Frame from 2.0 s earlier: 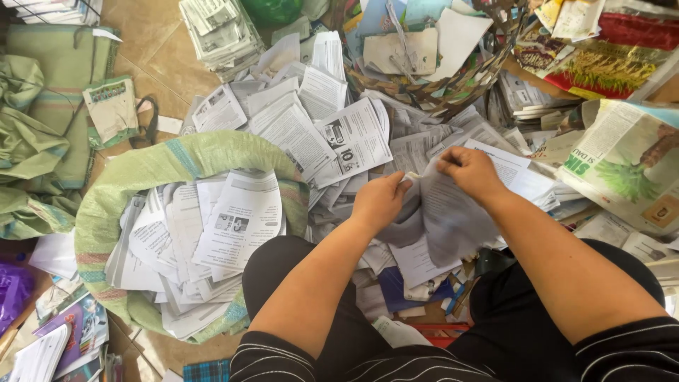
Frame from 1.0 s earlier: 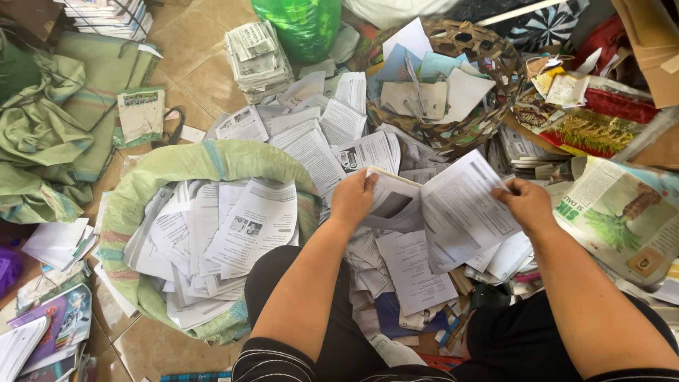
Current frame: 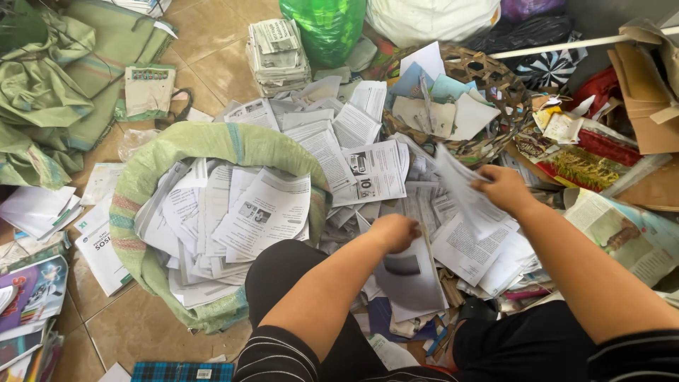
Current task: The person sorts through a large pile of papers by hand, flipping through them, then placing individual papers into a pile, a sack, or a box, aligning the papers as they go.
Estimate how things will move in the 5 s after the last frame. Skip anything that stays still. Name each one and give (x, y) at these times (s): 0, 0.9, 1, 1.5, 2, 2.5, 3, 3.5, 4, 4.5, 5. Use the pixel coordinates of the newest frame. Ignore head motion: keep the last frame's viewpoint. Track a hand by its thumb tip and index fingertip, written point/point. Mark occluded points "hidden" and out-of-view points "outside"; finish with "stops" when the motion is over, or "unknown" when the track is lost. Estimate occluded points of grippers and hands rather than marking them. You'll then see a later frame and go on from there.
grey Bupena 6B workbook: (405, 267) (410, 223) (412, 199) (418, 224) (433, 223) (440, 207) (442, 210) (438, 212) (434, 239) stops
printed pages with boxed text: (467, 193) (364, 169) stops
left hand: (417, 234)/(417, 226) (412, 203)/(408, 206) (416, 203)/(416, 207) (444, 220)/(434, 224) (434, 220)/(434, 215) (438, 215)/(437, 209) (439, 214)/(437, 207) (433, 214)/(436, 209) (430, 238)/(431, 229) (426, 240)/(428, 233) (424, 239)/(425, 233)
right hand: (471, 184)/(474, 181) (417, 218)/(428, 195) (413, 246)/(430, 210) (444, 227)/(445, 232) (437, 230)/(439, 220) (444, 229)/(451, 206) (450, 225)/(452, 206) (453, 224)/(452, 208) (442, 223)/(455, 215) (452, 223)/(455, 217) (445, 228)/(458, 218)

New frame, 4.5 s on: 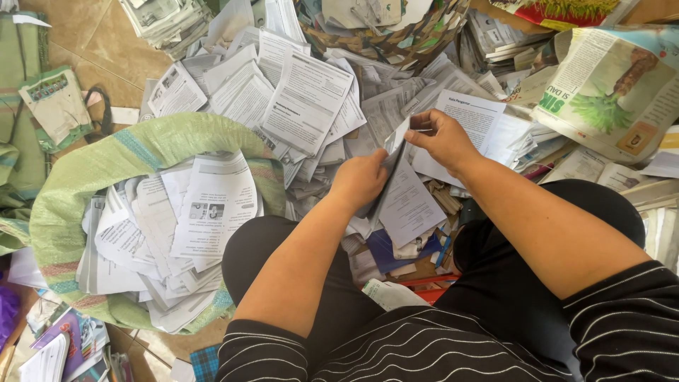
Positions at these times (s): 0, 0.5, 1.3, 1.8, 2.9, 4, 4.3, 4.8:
grey Bupena 6B workbook: (390, 164) (391, 160) (388, 189) (384, 197) (335, 121) (332, 166) (344, 151) (317, 161)
left hand: (382, 168)/(384, 158) (379, 169)/(380, 159) (389, 174)/(377, 163) (385, 165)/(378, 164) (297, 127)/(290, 127) (319, 131)/(314, 129) (299, 126)/(300, 133) (283, 120)/(284, 126)
right hand: (406, 135)/(411, 123) (398, 146)/(414, 123) (393, 165)/(388, 161) (391, 165)/(393, 163) (476, 92)/(474, 93) (390, 194)/(400, 139) (384, 230)/(394, 170) (384, 178)/(396, 136)

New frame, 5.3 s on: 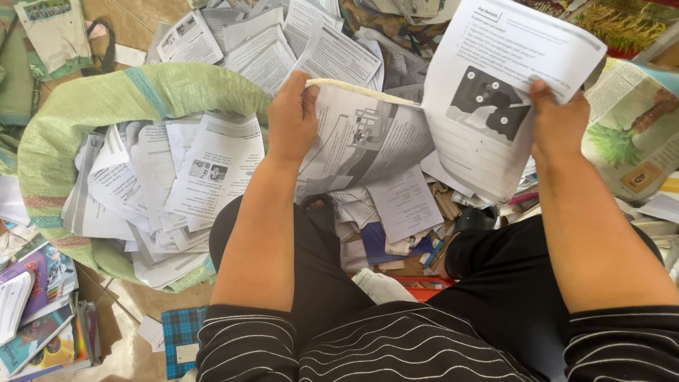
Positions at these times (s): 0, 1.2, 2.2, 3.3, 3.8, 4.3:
grey Bupena 6B workbook: (382, 133) (405, 140) (315, 46) (275, 66) stops
left hand: (314, 85)/(309, 82) (379, 126)/(357, 109) (309, 83)/(287, 77) (348, 85)/(333, 75) (420, 132)/(419, 120) (424, 137)/(426, 128)
right hand: (534, 79)/(543, 73) (405, 166)/(408, 153) (331, 38)/(320, 28) (439, 179)/(434, 173) (603, 142)/(604, 135) (527, 159)/(533, 156)

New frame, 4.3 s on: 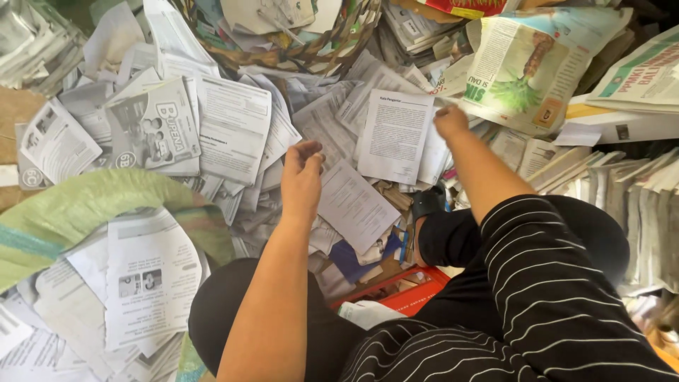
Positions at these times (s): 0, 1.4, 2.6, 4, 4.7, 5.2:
thick white coverless book: (395, 136) (378, 136) (335, 176) (301, 198) (237, 236) (148, 293)
left hand: (318, 155)/(317, 145) (317, 151)/(310, 143) (286, 146)/(325, 135) (282, 143)/(325, 143) (206, 184)/(250, 161) (142, 338)/(171, 279)
right hand: (435, 118)/(438, 113) (391, 141)/(383, 127) (344, 210)/(327, 182) (372, 162)/(350, 170) (337, 214)/(314, 193) (261, 246)/(220, 222)

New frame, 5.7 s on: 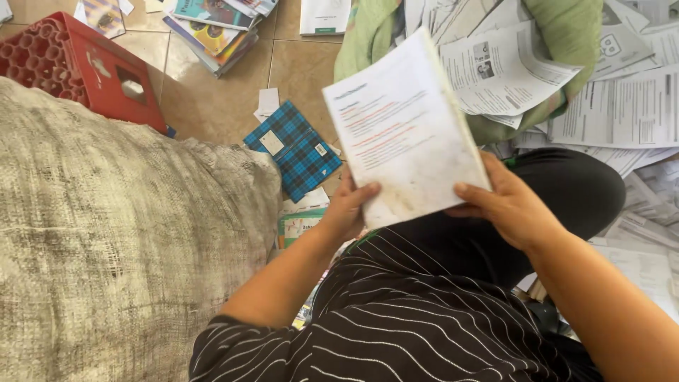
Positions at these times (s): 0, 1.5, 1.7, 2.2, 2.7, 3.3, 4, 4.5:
thick white coverless book: (405, 129) outside outside hidden hidden hidden hidden hidden
grey Bupena 5C workbook: (634, 271) (634, 271) (634, 271) (634, 271) (634, 271) (621, 299) outside outside
left hand: (380, 186)/(371, 155) (498, 50)/(506, 27) (647, 139)/(678, 117) (677, 245)/outside (671, 243)/(674, 234) (655, 256)/(654, 252) (677, 234)/outside (660, 195)/(658, 192)
right hand: (457, 187)/(455, 157) outside outside outside (615, 345)/(649, 361) (624, 331)/(637, 335) outside outside

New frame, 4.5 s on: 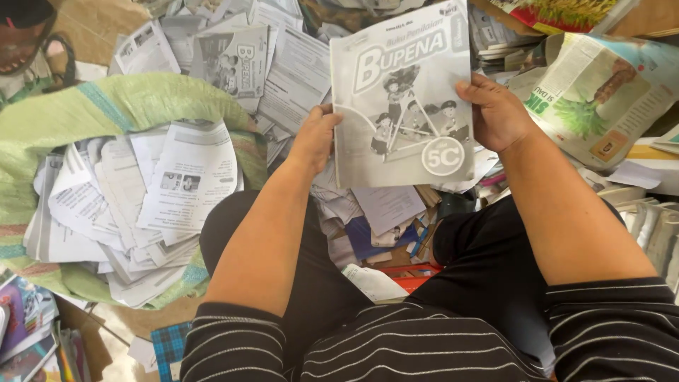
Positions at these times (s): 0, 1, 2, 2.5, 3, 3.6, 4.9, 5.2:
grey Bupena 5C workbook: (402, 95) (384, 112) (392, 126) (396, 129) (394, 126) (389, 131) (389, 143) (389, 143)
left hand: (338, 116)/(341, 108) (329, 99)/(390, 103) (377, 107)/(373, 114) (366, 105)/(392, 119) (360, 103)/(388, 115) (376, 108)/(397, 122) (354, 130)/(364, 118) (354, 129)/(353, 118)
right hand: (459, 84)/(444, 75) (410, 100)/(406, 105) (398, 118)/(398, 123) (408, 111)/(404, 118) (414, 108)/(404, 114) (391, 129)/(387, 133) (489, 48)/(480, 64) (463, 77)/(457, 84)

